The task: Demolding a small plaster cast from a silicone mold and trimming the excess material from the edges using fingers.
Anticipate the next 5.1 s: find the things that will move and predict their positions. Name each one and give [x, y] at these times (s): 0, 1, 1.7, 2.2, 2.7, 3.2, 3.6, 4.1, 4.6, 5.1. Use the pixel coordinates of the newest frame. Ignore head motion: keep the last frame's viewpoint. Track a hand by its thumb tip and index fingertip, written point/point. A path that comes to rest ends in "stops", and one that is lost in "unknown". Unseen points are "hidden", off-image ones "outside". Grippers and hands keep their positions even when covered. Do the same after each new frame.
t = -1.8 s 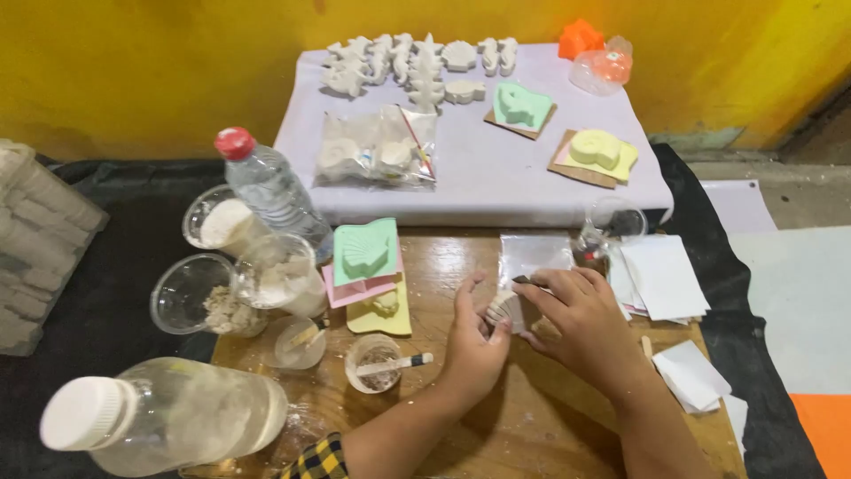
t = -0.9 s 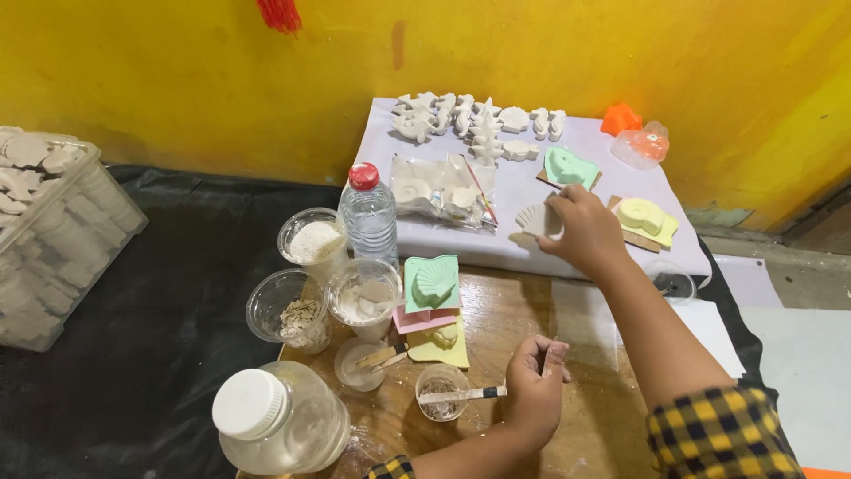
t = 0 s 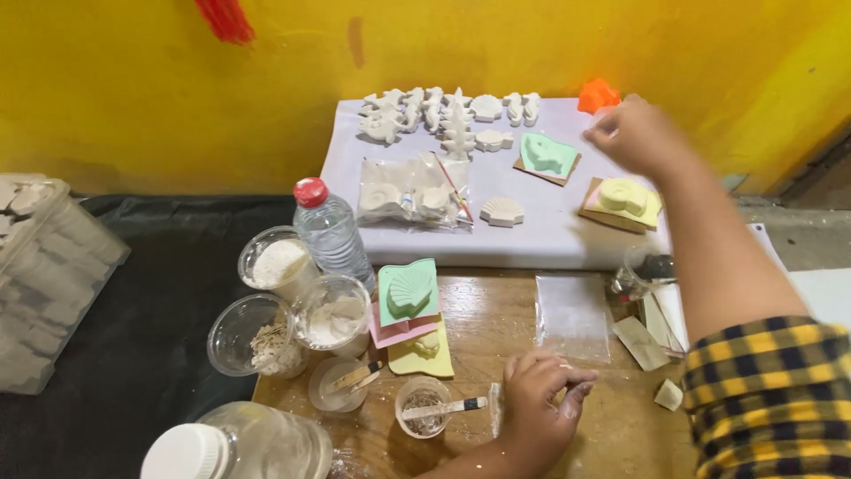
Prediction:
green silicone dolphin mold: [547, 154] [547, 154] [537, 141] [546, 153] [524, 287] [518, 320] [524, 323] [520, 322] [535, 326] [547, 328]
plaster-stained cardboard square: [545, 173] [545, 173] [535, 161] [562, 150] [542, 321] [583, 347] [739, 315] [715, 321] stops
left hand: [593, 385]/[591, 379] [596, 437]/[583, 388] [570, 393]/[572, 381] [573, 372]/[567, 339] [496, 338]/[551, 321] [528, 365]/[571, 338] [515, 338]/[554, 318] [499, 336]/[528, 319] [509, 339]/[533, 339] [507, 333]/[528, 330]
right hand: [587, 134]/[600, 156] [568, 139]/[577, 146] [530, 148]/[568, 158] [544, 180]/[568, 158] [563, 371]/[556, 357] [623, 399]/[631, 383] [799, 342]/[786, 338] [781, 334]/[777, 323] [585, 317]/[567, 341] [604, 320]/[575, 322]

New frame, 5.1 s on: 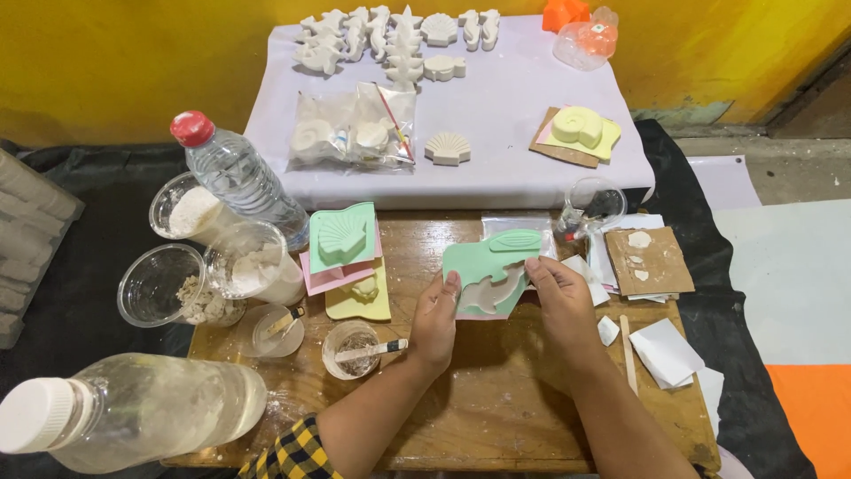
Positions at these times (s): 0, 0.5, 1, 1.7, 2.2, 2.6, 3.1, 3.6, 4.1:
green silicone dolphin mold: [489, 273] [489, 272] [493, 276] [493, 276] [495, 277] [494, 282] [502, 277] [496, 277] [501, 256]
left hand: [442, 278]/[465, 275] [447, 278]/[468, 266] [446, 279]/[470, 273] [452, 271]/[478, 265] [455, 275]/[479, 272] [458, 276]/[481, 290] [461, 279]/[490, 276] [454, 274]/[478, 284] [443, 264]/[457, 261]
right hand: [525, 263]/[499, 265] [528, 260]/[512, 247] [540, 259]/[527, 257] [544, 265]/[532, 265] [539, 262]/[526, 260] [534, 260]/[520, 261] [553, 264]/[543, 261] [541, 257]/[520, 257] [536, 257]/[523, 253]

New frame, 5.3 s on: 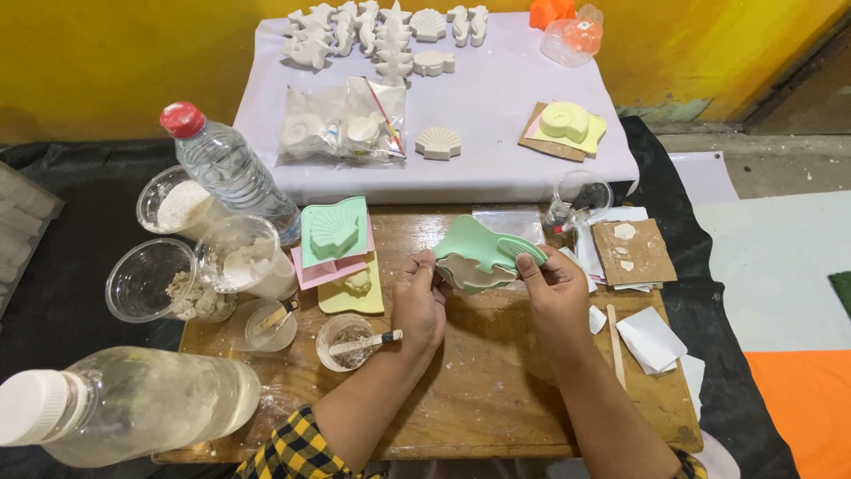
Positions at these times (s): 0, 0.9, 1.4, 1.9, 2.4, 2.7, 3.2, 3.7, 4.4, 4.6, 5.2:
green silicone dolphin mold: [487, 250] [492, 253] [491, 253] [491, 255] [500, 242] [491, 252] [497, 251] [504, 258] [517, 268] [520, 273] [527, 286]
white plaster dolphin cast: [471, 273] [479, 276] [478, 276] [478, 269] [474, 263] [466, 272] [470, 273] [482, 282] [491, 289] [492, 290] [496, 282]
left hand: [428, 257]/[433, 259] [433, 261]/[445, 262] [437, 262]/[451, 263] [466, 281]/[476, 268] [461, 268]/[452, 247] [464, 270]/[450, 249] [468, 267]/[455, 246] [469, 266]/[474, 250] [507, 314]/[490, 269] [502, 309]/[494, 270] [496, 294]/[496, 274]
right hand: [521, 253]/[510, 245] [527, 250]/[519, 242] [521, 251]/[509, 254] [515, 252]/[499, 257] [522, 257]/[516, 256] [508, 265]/[500, 263] [524, 259]/[509, 255] [519, 255]/[505, 261] [530, 252]/[518, 258] [531, 252]/[518, 260] [532, 251]/[526, 267]

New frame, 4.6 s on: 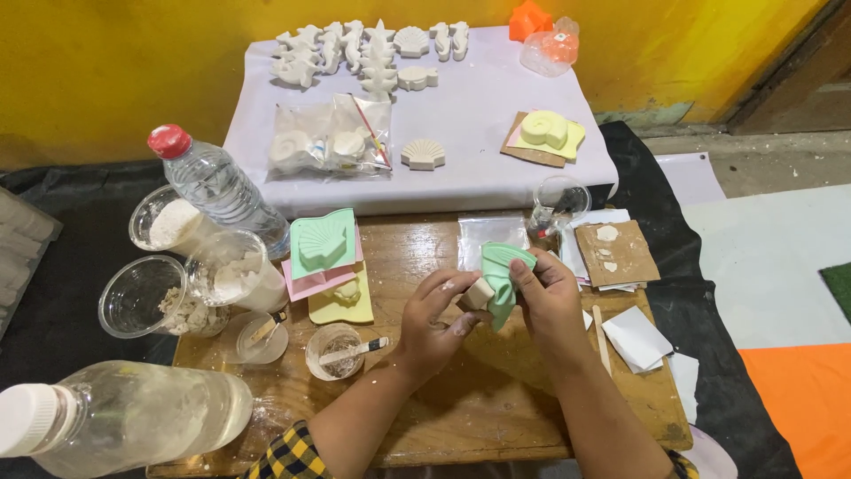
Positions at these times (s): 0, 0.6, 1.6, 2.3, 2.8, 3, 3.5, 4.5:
green silicone dolphin mold: [504, 277] [511, 288] [508, 291] [528, 310] [538, 323] [536, 323] [518, 306] [525, 301]
white plaster dolphin cast: [476, 294] [480, 286] [479, 301] [486, 312] [493, 321] [494, 324] [479, 300] [461, 313]
left hand: [486, 312]/[478, 274] [481, 298]/[481, 278] [472, 298]/[476, 278] [474, 301]/[491, 288] [474, 306]/[493, 291] [475, 307]/[499, 295] [483, 312]/[483, 280] [463, 312]/[476, 288]
right hand: [513, 256]/[502, 264] [515, 255]/[510, 271] [510, 286]/[507, 283] [522, 293]/[522, 284] [530, 297]/[530, 290] [531, 297]/[529, 289] [512, 289]/[508, 279] [526, 273]/[516, 269]

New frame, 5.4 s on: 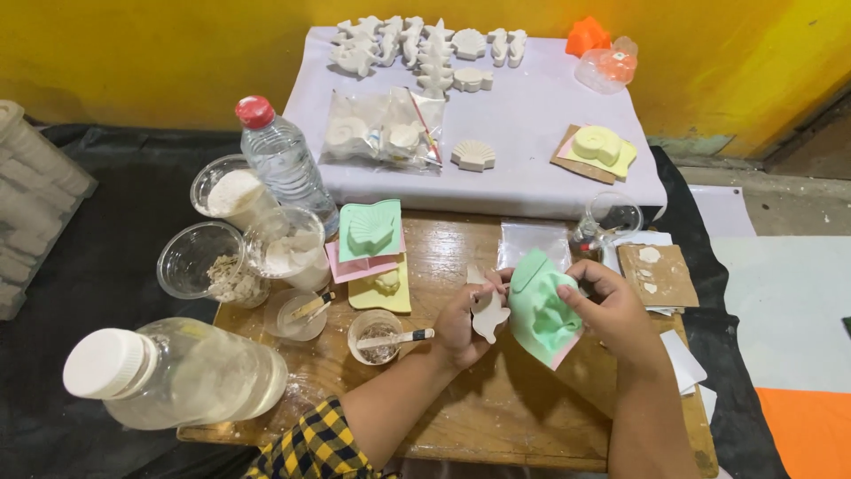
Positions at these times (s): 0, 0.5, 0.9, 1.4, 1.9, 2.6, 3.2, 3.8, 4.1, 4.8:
green silicone dolphin mold: [544, 307] [543, 295] [533, 266] [374, 210] [406, 241] stops
white plaster dolphin cast: [487, 307] [494, 310] [488, 300] [490, 305] [493, 310] [501, 309] [479, 297] [493, 293] [501, 292] [504, 299]
small dark sandpaper piece: hidden hidden hidden hidden hidden hidden [551, 276] [563, 276] [541, 279] [520, 298]
left hand: [490, 286]/[497, 293] [497, 295]/[502, 302] [491, 272]/[504, 284] [494, 311]/[498, 300] [468, 254]/[514, 275] [476, 272]/[510, 293] [459, 276]/[486, 278] [483, 272]/[502, 263] [485, 279]/[508, 265] [499, 279]/[508, 269]
right hand: [556, 290]/[562, 296] [556, 285]/[567, 286] [554, 265]/[561, 266] [403, 216]/[394, 223] [461, 236]/[455, 224] [551, 302]/[530, 290] [546, 278]/[544, 271] [556, 284]/[557, 295] [545, 283]/[554, 274] [521, 300]/[530, 292]

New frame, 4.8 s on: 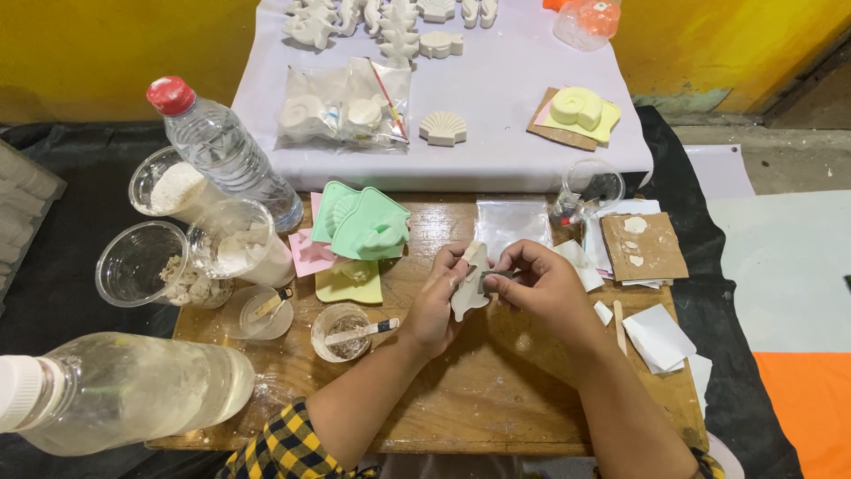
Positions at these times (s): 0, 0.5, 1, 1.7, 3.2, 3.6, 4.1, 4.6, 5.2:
white plaster dolphin cast: [469, 282] [473, 287] [479, 295] [473, 293] [478, 297] stops
small dark sandpaper piece: [487, 279] [487, 276] [492, 268] [495, 278] [500, 275] [495, 279] [492, 281] [495, 269] [498, 266]
left hand: [463, 261]/[473, 250] [469, 268]/[477, 260] [474, 273]/[481, 270] [471, 274]/[479, 270] [478, 275]/[488, 273] stops
right hand: [488, 281]/[498, 273] [485, 279]/[500, 275] [491, 274]/[504, 272] [493, 288]/[504, 284] [494, 284]/[510, 280] [494, 286]/[507, 284] [488, 291]/[501, 288] [502, 269]/[514, 270] [503, 266]/[517, 268]

